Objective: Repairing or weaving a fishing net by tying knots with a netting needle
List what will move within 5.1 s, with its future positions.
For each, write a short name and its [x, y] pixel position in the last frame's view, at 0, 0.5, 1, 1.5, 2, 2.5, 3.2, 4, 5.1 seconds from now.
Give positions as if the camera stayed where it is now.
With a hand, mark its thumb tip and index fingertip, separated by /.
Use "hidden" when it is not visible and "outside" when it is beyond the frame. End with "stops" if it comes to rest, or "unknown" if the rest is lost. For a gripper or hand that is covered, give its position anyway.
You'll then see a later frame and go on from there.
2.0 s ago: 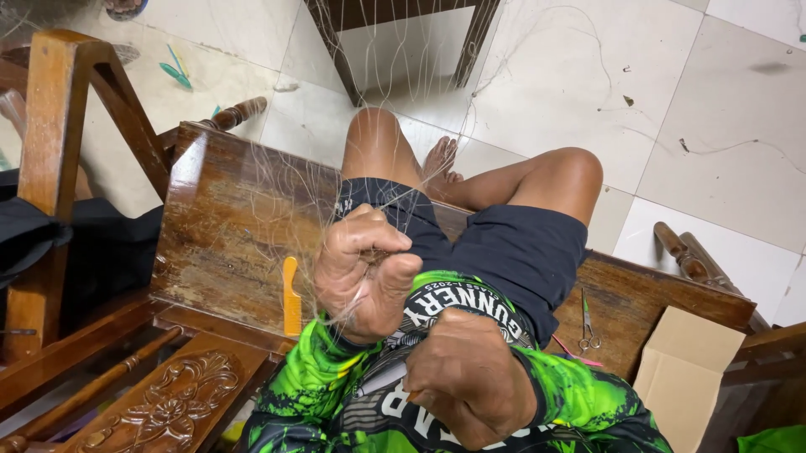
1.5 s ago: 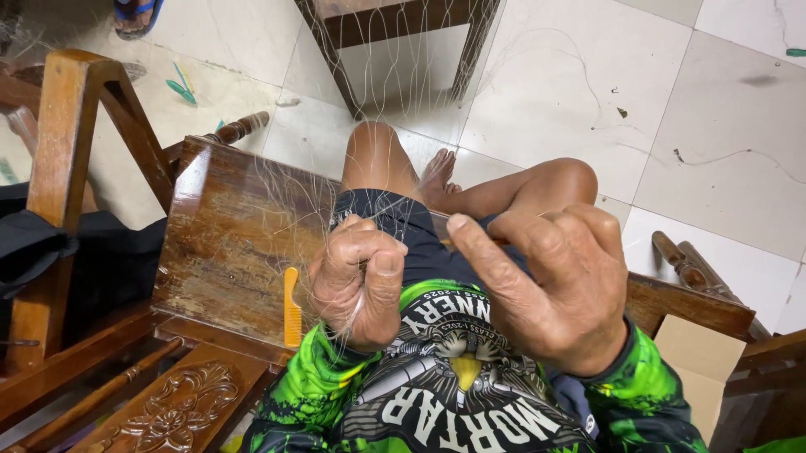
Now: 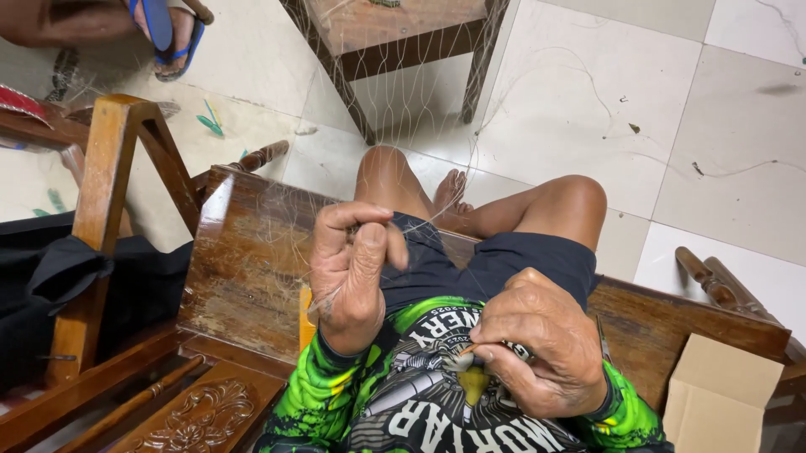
orange netting needle: [470, 351] [478, 349] [468, 356] [442, 375] [416, 395] [388, 416] [435, 232] [443, 243] [452, 234]
clear nylon fishing net: [384, 157] [377, 148] [374, 155] [376, 163] [372, 171] [378, 171] [369, 174] [358, 177] [359, 172]
left hand: [376, 230]/[387, 218] [397, 226]/[374, 222] [383, 255]/[393, 210] [409, 261]/[411, 255] [429, 271]/[410, 263] [440, 271]/[427, 266] [412, 271]/[409, 274] [412, 278]/[413, 284] [415, 267]/[422, 272]
right hand: [482, 342]/[475, 333] [491, 340]/[484, 333] [484, 346]/[474, 342] [472, 369]/[462, 363] [434, 408]/[420, 404] [407, 409]/[391, 408] [473, 233]/[465, 219] [465, 231]/[467, 238] [411, 274]/[417, 272]

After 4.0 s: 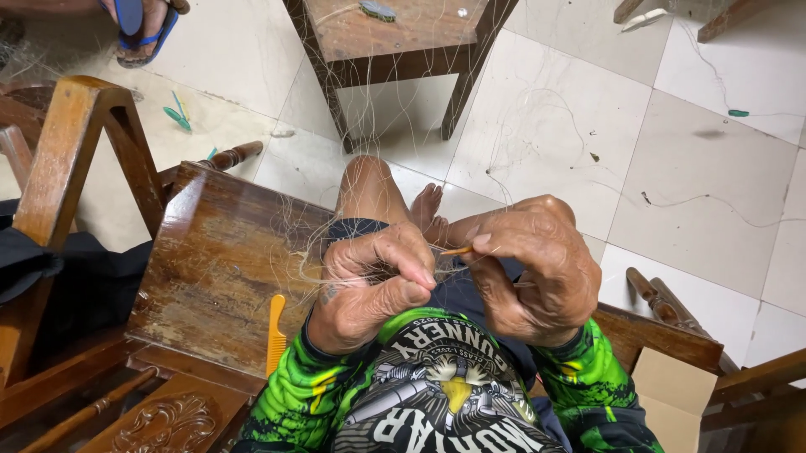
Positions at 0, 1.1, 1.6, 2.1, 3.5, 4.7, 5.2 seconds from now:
orange netting needle: [457, 252] [469, 243] [445, 229] [428, 193] hidden hidden hidden
clear nylon fishing net: [375, 182] [377, 178] [374, 184] [371, 183] [371, 184] [375, 203] [378, 201]
left hand: [426, 285]/[424, 292] [430, 275]/[433, 280] [439, 287]/[435, 289] [422, 280]/[420, 284] [425, 269]/[416, 263] [405, 277]/[406, 277] [410, 275]/[414, 273]
right hand: [477, 242]/[483, 248] [425, 281]/[435, 279] [461, 274]/[462, 269] [447, 240]/[442, 243] [484, 351]/[465, 355] [461, 367]/[444, 375] [460, 373]/[443, 380]

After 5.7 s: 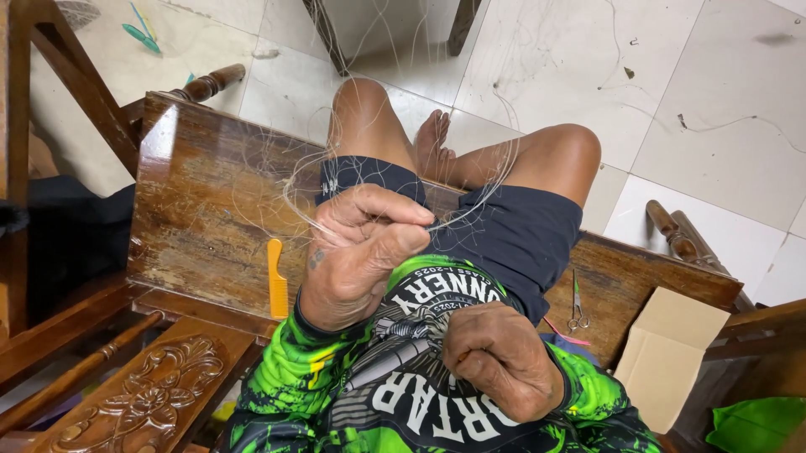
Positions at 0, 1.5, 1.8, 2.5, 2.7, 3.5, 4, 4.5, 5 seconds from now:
orange netting needle: hidden hidden hidden [419, 244] [412, 249] [497, 196] [501, 214] [521, 347] hidden
clear nylon fishing net: [371, 148] [351, 138] [348, 140] [338, 142] [337, 139] [315, 149] [320, 154] [345, 148] [352, 133]
left hand: [421, 231]/[423, 220] [395, 233]/[389, 235] [390, 234]/[386, 236] [411, 246]/[410, 243] [412, 243]/[410, 243] [421, 256]/[422, 260] [455, 269]/[457, 267] [456, 246]/[456, 248] [432, 238]/[434, 244]
right hand: [468, 357]/[450, 362] [505, 267]/[481, 249] [498, 202]/[476, 181] [436, 237]/[441, 228] [433, 241]/[429, 237] [431, 285]/[420, 264] [456, 284]/[472, 291] [534, 399]/[551, 386] [552, 284]/[551, 293]

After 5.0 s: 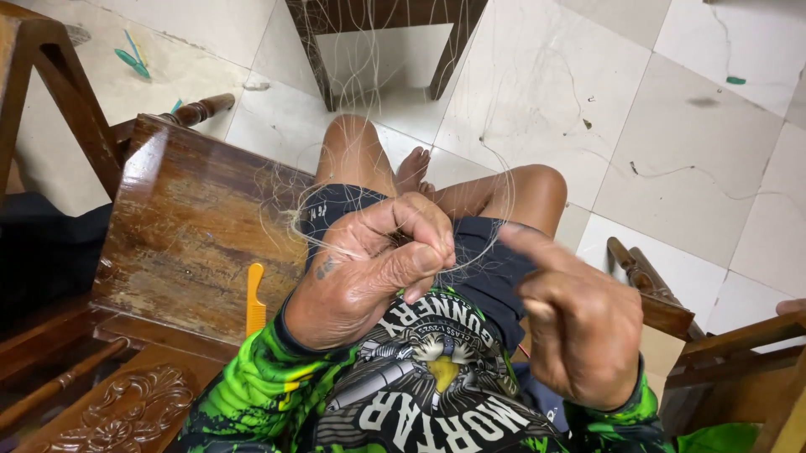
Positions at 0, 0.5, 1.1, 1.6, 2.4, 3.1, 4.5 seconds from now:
orange netting needle: hidden hidden hidden hidden hidden [438, 240] [464, 216]
clear nylon fishing net: [368, 157] [384, 158] [391, 162] [388, 163] [369, 161] [360, 159] [355, 152]
right hand: [537, 297]/[534, 308] [552, 331]/[534, 327] [458, 356]/[445, 348] [455, 350]/[437, 335] [554, 298]/[522, 272] [466, 229]/[463, 228] [421, 257]/[433, 302]

